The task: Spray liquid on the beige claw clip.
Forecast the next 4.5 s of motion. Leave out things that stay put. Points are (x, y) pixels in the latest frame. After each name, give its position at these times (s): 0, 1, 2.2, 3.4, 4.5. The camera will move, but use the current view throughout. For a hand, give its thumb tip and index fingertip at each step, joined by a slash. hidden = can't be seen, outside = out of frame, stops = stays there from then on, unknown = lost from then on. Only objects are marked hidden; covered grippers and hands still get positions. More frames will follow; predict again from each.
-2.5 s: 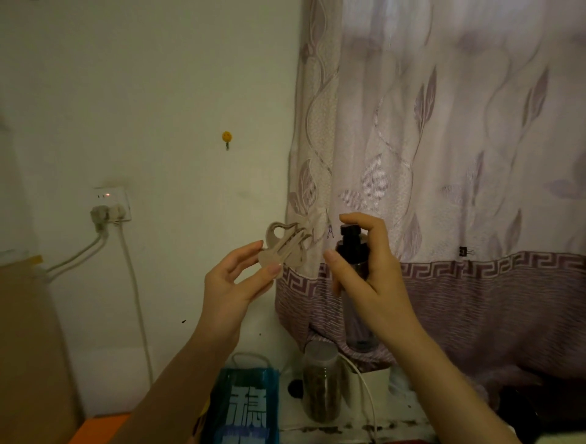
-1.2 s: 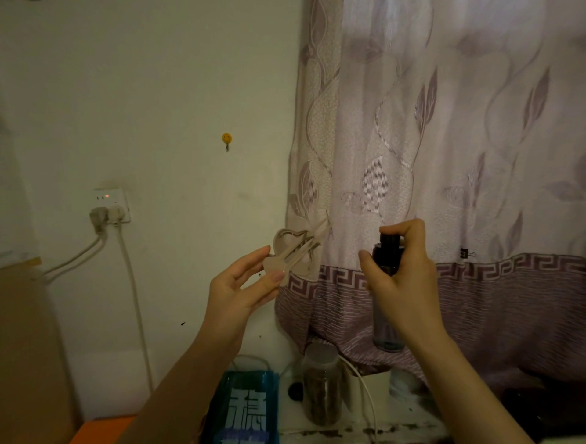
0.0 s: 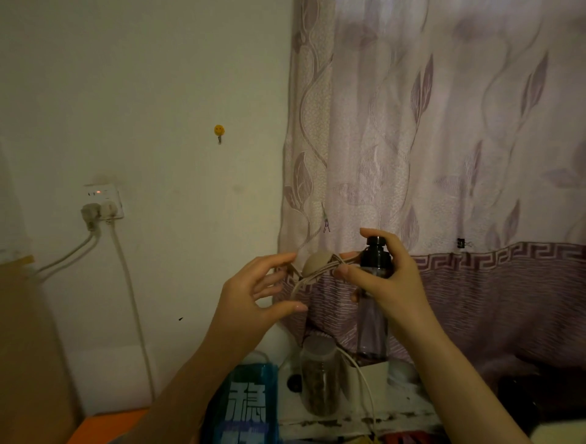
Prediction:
dark translucent spray bottle: (374, 298) (370, 313) (377, 335) (325, 429) outside
beige claw clip: (318, 270) (321, 279) (303, 287) (258, 392) outside
left hand: (306, 309)/(296, 254) (302, 294)/(298, 267) (293, 307)/(286, 266) (241, 418)/(234, 374) outside
right hand: (338, 273)/(355, 232) (341, 287)/(360, 248) (347, 293)/(359, 283) (292, 396)/(301, 351) outside

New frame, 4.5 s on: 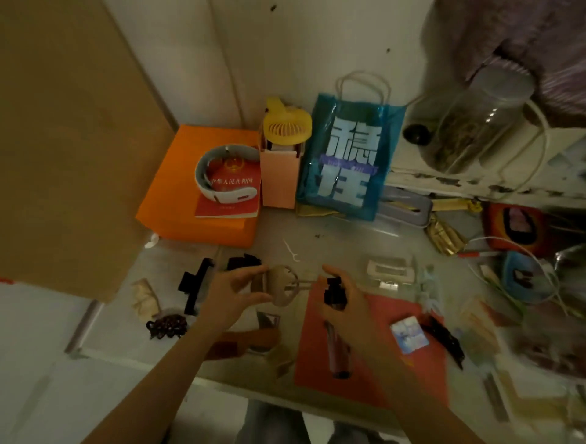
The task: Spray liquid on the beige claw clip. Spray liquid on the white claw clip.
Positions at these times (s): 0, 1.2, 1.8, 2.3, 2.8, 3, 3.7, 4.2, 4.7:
dark translucent spray bottle: (337, 330) (290, 352) (304, 339) (397, 341) (468, 338) (470, 337) (465, 341) (470, 337) (540, 278)
beige claw clip: (282, 286) (262, 312) (259, 313) (253, 304) (253, 304) (253, 304) (253, 304) (253, 304) hidden
white rectangular claw clip: (391, 273) (391, 273) (391, 273) (391, 273) (391, 273) (391, 273) (392, 276) (396, 258) (482, 182)
left hand: (269, 299)/(266, 265) (245, 317)/(247, 292) (254, 298)/(251, 272) (336, 291)/(333, 259) (386, 291)/(379, 262) (390, 288)/(383, 260) (396, 288)/(386, 263) (403, 270)/(389, 252) (492, 188)/(468, 173)
right hand: (313, 303)/(321, 270) (278, 325)/(295, 296) (292, 308)/(313, 282) (381, 305)/(406, 277) (441, 303)/(457, 276) (443, 301)/(459, 275) (442, 309)/(456, 285) (448, 303)/(463, 278) (505, 234)/(548, 193)

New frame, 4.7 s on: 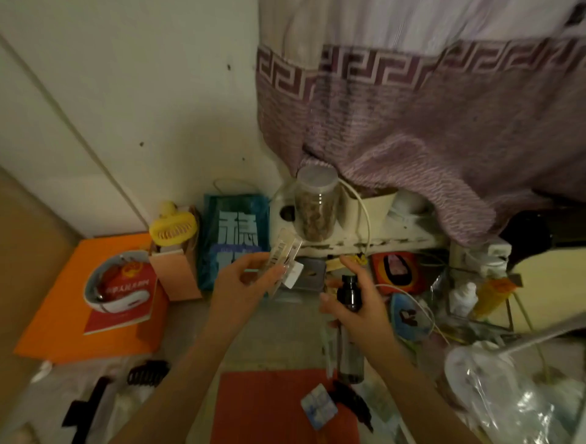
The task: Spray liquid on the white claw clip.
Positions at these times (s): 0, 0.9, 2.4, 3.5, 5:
dark translucent spray bottle: (350, 330) (460, 128) hidden hidden outside
white rectangular claw clip: (284, 261) (240, 37) hidden hidden outside
left hand: (282, 268)/(277, 255) (221, 36)/(235, 30) unknown
right hand: (321, 296)/(338, 258) (418, 20)/outside unknown

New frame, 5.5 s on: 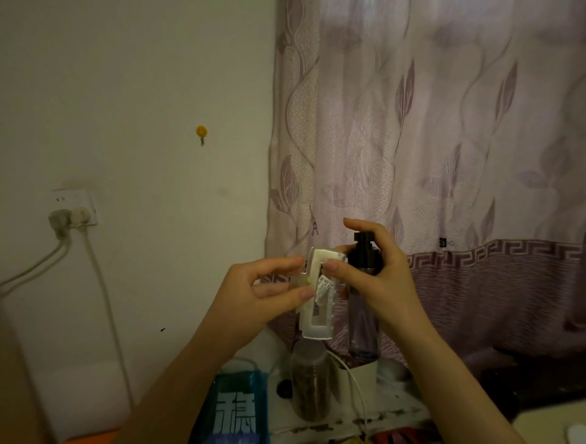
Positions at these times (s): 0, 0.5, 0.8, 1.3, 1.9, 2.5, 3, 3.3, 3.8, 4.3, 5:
dark translucent spray bottle: (364, 296) (361, 300) (371, 303) (371, 299) (380, 315) (381, 346) (372, 349) (357, 360) (343, 362) (348, 373) (360, 361)
white rectangular claw clip: (320, 294) (312, 289) (288, 279) (298, 283) (292, 276) (286, 270) (294, 275) (297, 279) (297, 284) (295, 310) (289, 320)
left hand: (308, 296)/(307, 257) (295, 288)/(300, 259) (267, 277)/(273, 253) (278, 279)/(287, 254) (268, 271)/(278, 250) (263, 268)/(272, 244) (270, 274)/(281, 251) (273, 278)/(283, 256) (276, 287)/(280, 264) (279, 297)/(265, 259) (266, 296)/(270, 278)
right hand: (328, 264)/(342, 222) (334, 262)/(350, 215) (353, 258)/(360, 238) (352, 252)/(367, 238) (360, 266)/(373, 253) (353, 294)/(369, 285) (344, 303)/(361, 266) (328, 317)/(345, 267) (316, 322)/(334, 274) (312, 340)/(329, 294) (329, 326)/(342, 278)

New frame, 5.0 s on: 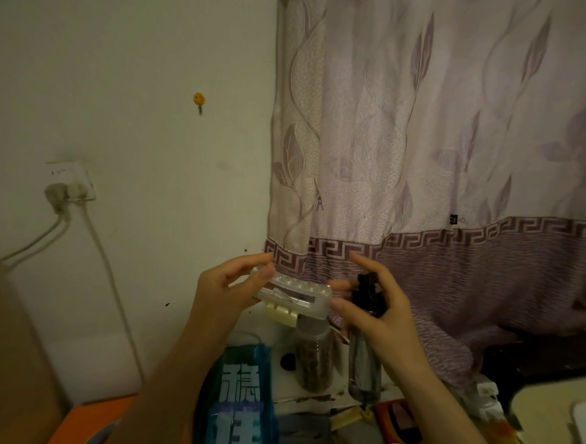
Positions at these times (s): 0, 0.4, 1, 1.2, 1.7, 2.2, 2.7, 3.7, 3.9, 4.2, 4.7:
dark translucent spray bottle: (366, 339) (376, 334) (380, 348) (381, 349) (363, 377) (331, 428) outside outside outside outside outside
white rectangular claw clip: (292, 296) (280, 281) (286, 287) (288, 292) (290, 337) (262, 396) outside outside outside outside outside
left hand: (267, 272)/(271, 253) (249, 266)/(251, 248) (256, 272)/(257, 254) (258, 276)/(258, 258) (262, 316)/(268, 301) (238, 378)/(235, 356) outside/(178, 437) outside outside outside outside
right hand: (334, 303)/(349, 254) (352, 291)/(367, 271) (356, 290)/(374, 291) (356, 297)/(367, 281) (323, 345)/(332, 285) (288, 395)/(291, 351) outside/(248, 425) outside outside outside outside

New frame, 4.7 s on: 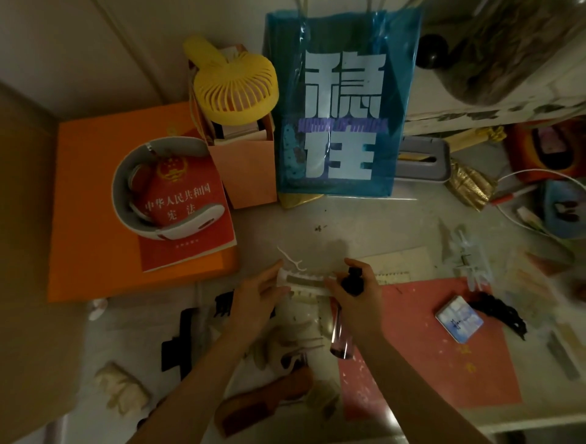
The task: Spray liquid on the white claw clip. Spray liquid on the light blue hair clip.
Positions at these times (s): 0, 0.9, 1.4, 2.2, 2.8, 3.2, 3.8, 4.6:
dark translucent spray bottle: (346, 315) (358, 331) (462, 381) outside outside outside outside outside
light blue hair clip: (469, 259) (469, 259) (469, 259) (469, 259) (469, 260) (466, 261) (489, 255) outside
left hand: (287, 289)/(280, 261) (292, 294)/(291, 268) (379, 317)/(372, 282) (548, 305)/(496, 264) (481, 272)/(464, 245) (477, 268)/(468, 244) (492, 259)/(496, 236) outside
right hand: (326, 280)/(342, 261) (336, 291)/(355, 267) (439, 323)/(470, 298) outside (556, 305)/(570, 284) (554, 300)/(579, 279) (567, 290)/(576, 263) outside

